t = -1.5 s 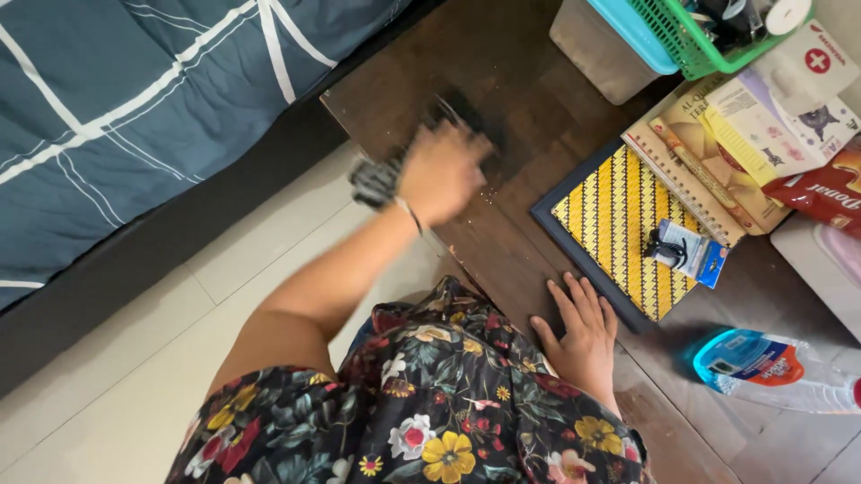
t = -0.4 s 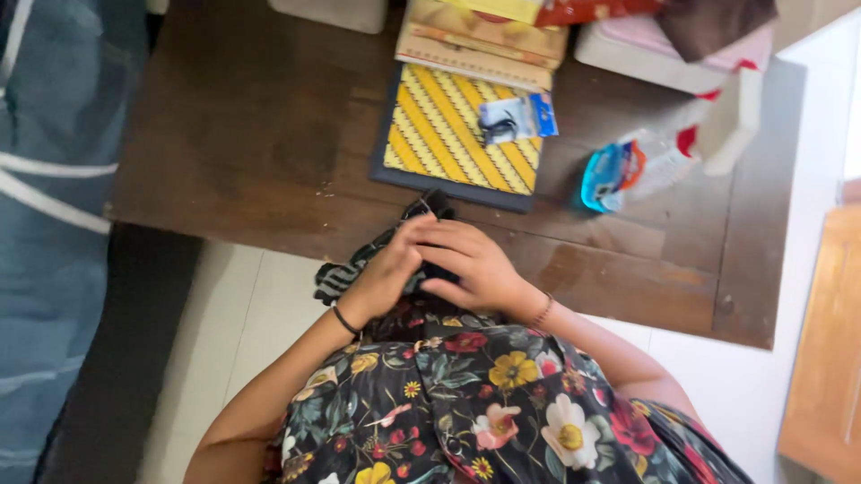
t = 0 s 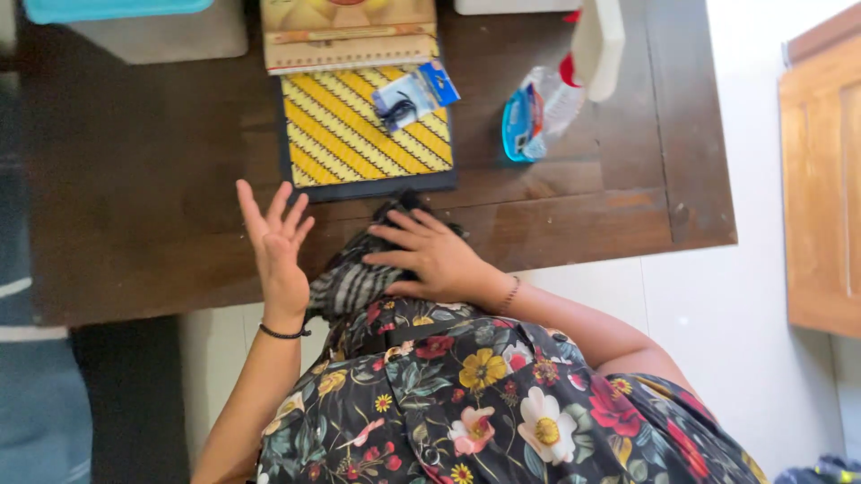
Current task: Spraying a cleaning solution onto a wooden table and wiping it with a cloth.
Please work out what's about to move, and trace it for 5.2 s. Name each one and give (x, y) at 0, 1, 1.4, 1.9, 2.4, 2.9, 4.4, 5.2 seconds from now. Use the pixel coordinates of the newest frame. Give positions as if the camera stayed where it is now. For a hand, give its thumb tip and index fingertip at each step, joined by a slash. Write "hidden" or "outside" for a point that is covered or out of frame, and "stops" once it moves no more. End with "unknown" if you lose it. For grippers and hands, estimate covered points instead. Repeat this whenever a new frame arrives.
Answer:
black and grey plaid cloth: (377, 262) (651, 170) (653, 177) (559, 103) (638, 215) (640, 209) (624, 79) (562, 83)
spray bottle of blue cleaner: (552, 101) (552, 101) (505, 156) (440, 203) (482, 161) (482, 162) (378, 206) (431, 254)
left hand: (268, 237)/(243, 186) (611, 135)/(586, 6) (547, 136)/(566, 71) (496, 174)/(510, 121) (559, 107)/(562, 94) (558, 111)/(563, 100) (392, 200)/(391, 150) (446, 253)/(467, 197)
right hand: (393, 298)/(369, 262) (640, 197)/(675, 171) (635, 208)/(643, 174) (522, 111)/(520, 61) (613, 224)/(625, 184) (612, 219)/(622, 173) (584, 62)/(598, 31) (518, 76)/(506, 41)

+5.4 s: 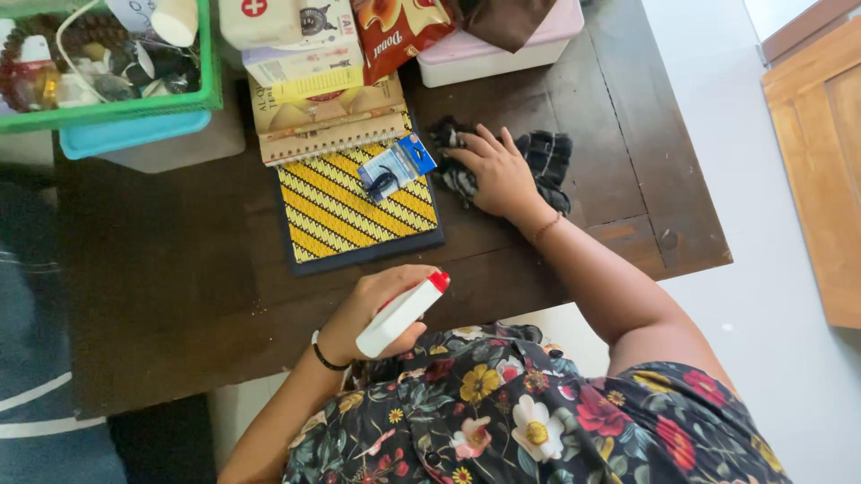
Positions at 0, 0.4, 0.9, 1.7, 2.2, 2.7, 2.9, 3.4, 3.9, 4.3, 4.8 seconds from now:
black and grey plaid cloth: (504, 164) (510, 171) (540, 152) (493, 131) (493, 177) (504, 190) (558, 209) (523, 214) (518, 165) (611, 106) (644, 81)
spray bottle of blue cleaner: (401, 323) (394, 294) (391, 297) (219, 328) (181, 327) stops
left hand: (419, 327)/(435, 276) (408, 305)/(431, 268) (407, 303)/(426, 267) (232, 313)/(200, 280) (175, 303)/(117, 284) (179, 343)/(63, 345) (245, 397)/(141, 429) (375, 335)/(373, 304) (373, 326)/(340, 287) stops
right hand: (480, 172)/(454, 144) (478, 178)/(466, 146) (508, 155)/(502, 126) (456, 136)/(440, 108) (463, 185)/(440, 157) (474, 204)/(454, 168) (539, 210)/(525, 177) (512, 219)/(485, 183) (498, 171)/(475, 137) (575, 114)/(580, 77) (617, 73)/(621, 35)

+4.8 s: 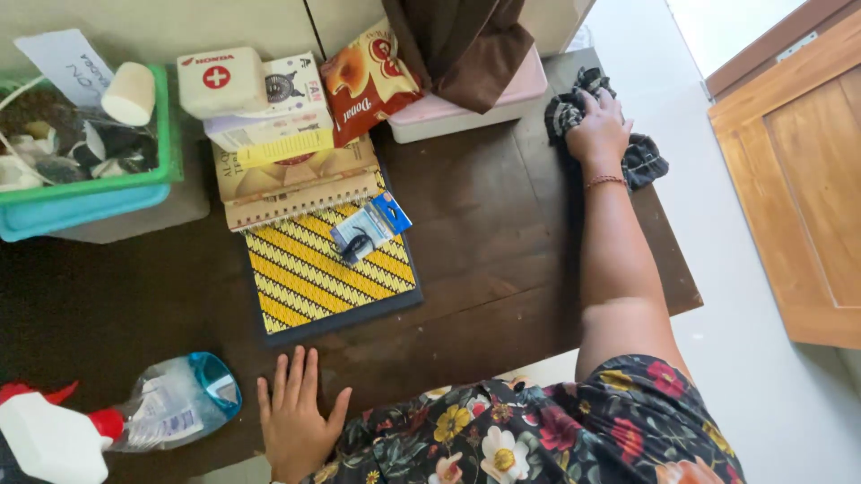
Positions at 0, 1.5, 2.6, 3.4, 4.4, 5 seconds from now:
black and grey plaid cloth: (603, 132) (615, 179) (562, 286) (600, 78) (385, 330) (434, 321)
left hand: (345, 388)/(310, 349) (320, 370)/(288, 351) (315, 364)/(292, 354) (321, 360)/(300, 345) (427, 342)/(390, 301) (444, 333)/(420, 318)
right hand: (578, 124)/(580, 89) (579, 175)/(579, 145) (535, 290)/(519, 253) (583, 71)/(580, 39) (423, 265)/(382, 236) (509, 257)/(500, 226)

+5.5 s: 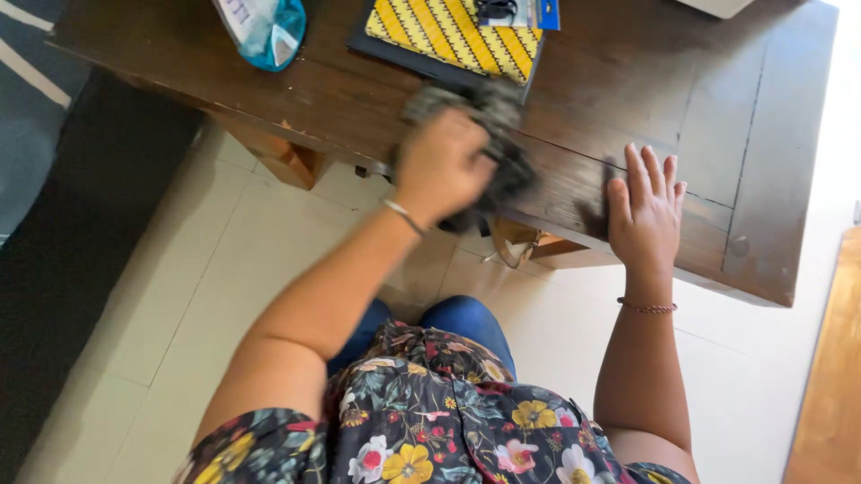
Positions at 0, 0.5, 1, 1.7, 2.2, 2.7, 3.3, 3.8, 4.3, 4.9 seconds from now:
black and grey plaid cloth: (468, 151) (483, 165) (605, 232) (730, 110) (793, 110) (504, 199) (669, 211) (820, 96) (733, 132) (684, 134)
left hand: (485, 161)/(471, 150) (500, 180)/(490, 158) (508, 177)/(514, 161) (442, 153)/(434, 117) (446, 148)/(436, 114) (439, 151)/(430, 117) (447, 146)/(438, 111) (451, 163)/(446, 119) (436, 161)/(441, 110) (438, 131)/(441, 104)
right hand: (615, 177)/(633, 146) (649, 197)/(680, 159) (591, 235)/(620, 192) (718, 96)/(739, 77) (774, 92)/(801, 83) (490, 214)/(505, 177) (644, 203)/(667, 173) (806, 58)/(831, 48) (701, 132)/(726, 110) (646, 137)/(690, 103)

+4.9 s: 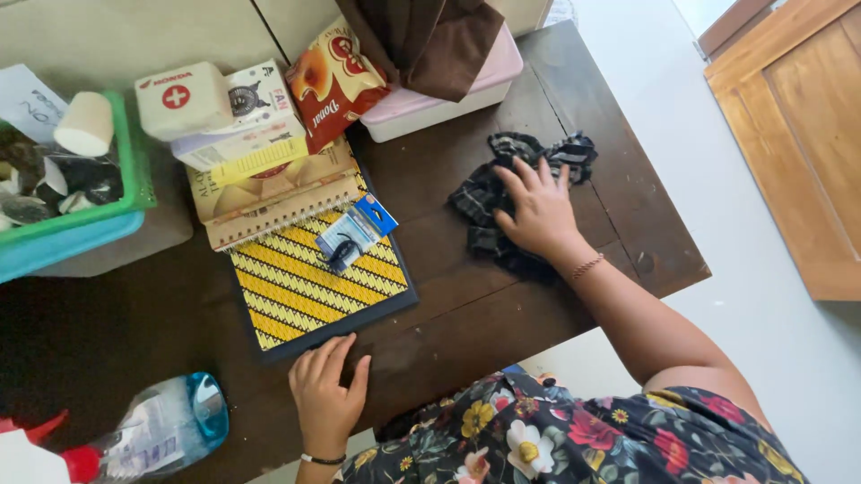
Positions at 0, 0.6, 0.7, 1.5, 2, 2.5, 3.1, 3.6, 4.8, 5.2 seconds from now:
black and grey plaid cloth: (518, 199) (487, 267) (494, 298) (573, 158) (458, 325) (399, 363) (282, 435) (282, 435) (282, 435) (132, 383)
spray bottle of blue cleaner: (124, 444) (124, 444) (124, 444) (124, 444) (124, 444) (124, 444) (124, 444) outside outside outside
left hand: (365, 358)/(349, 338) (368, 365)/(354, 345) (366, 364)/(352, 344) (367, 366)/(353, 349) (376, 375)/(346, 346) (394, 394)/(388, 362) (181, 442)/outside (139, 483)/(66, 467) outside outside
right hand: (496, 216)/(503, 174) (474, 282)/(478, 239) (487, 308)/(488, 268) (546, 152)/(558, 126) (448, 338)/(436, 299) (443, 313)/(404, 305) (440, 322)/(423, 306) (439, 326)/(422, 311) (330, 441)/(263, 424) (160, 397)/(93, 388)

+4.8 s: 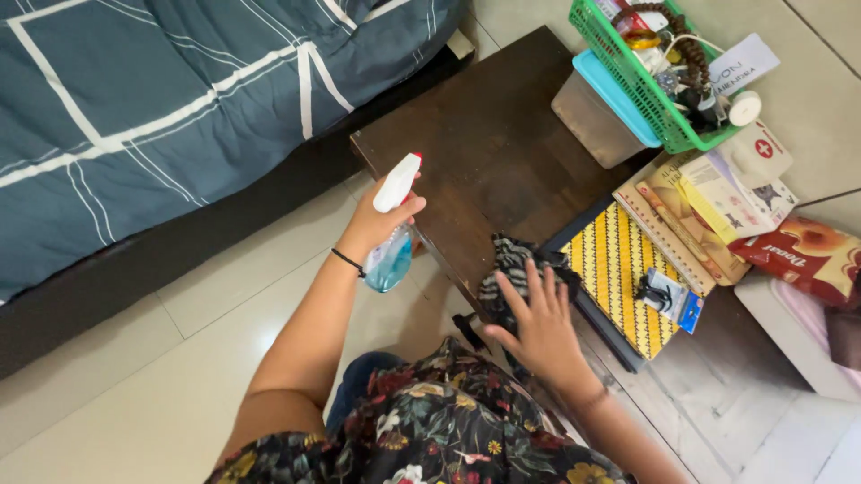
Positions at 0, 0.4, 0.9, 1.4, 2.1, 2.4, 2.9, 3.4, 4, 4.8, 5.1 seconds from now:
black and grey plaid cloth: (522, 285) (509, 177) (505, 98) (484, 92) (481, 214) (443, 231) (379, 155) (517, 138) (511, 65) (517, 143) (421, 127)
spray bottle of blue cleaner: (391, 235) (384, 231) (386, 215) (383, 216) (386, 214) (363, 222) (331, 237) (385, 214) (385, 216) stops
left hand: (423, 204)/(418, 178) (412, 207)/(404, 177) (409, 208)/(407, 178) (405, 208)/(407, 177) (404, 207)/(404, 176) (379, 210)/(377, 177) (345, 227)/(337, 196) (405, 217)/(403, 178) (407, 215)/(401, 178) (404, 214)/(392, 182) (403, 214)/(392, 180)
right hand: (488, 328)/(503, 273) (478, 192)/(486, 152) (474, 111)/(490, 71) (451, 126)/(462, 84) (469, 263)/(474, 224) (439, 277)/(423, 259) (385, 205)/(367, 172) (482, 157)/(503, 124) (476, 80)/(499, 52) (487, 163)/(503, 133) (414, 152)/(420, 117)

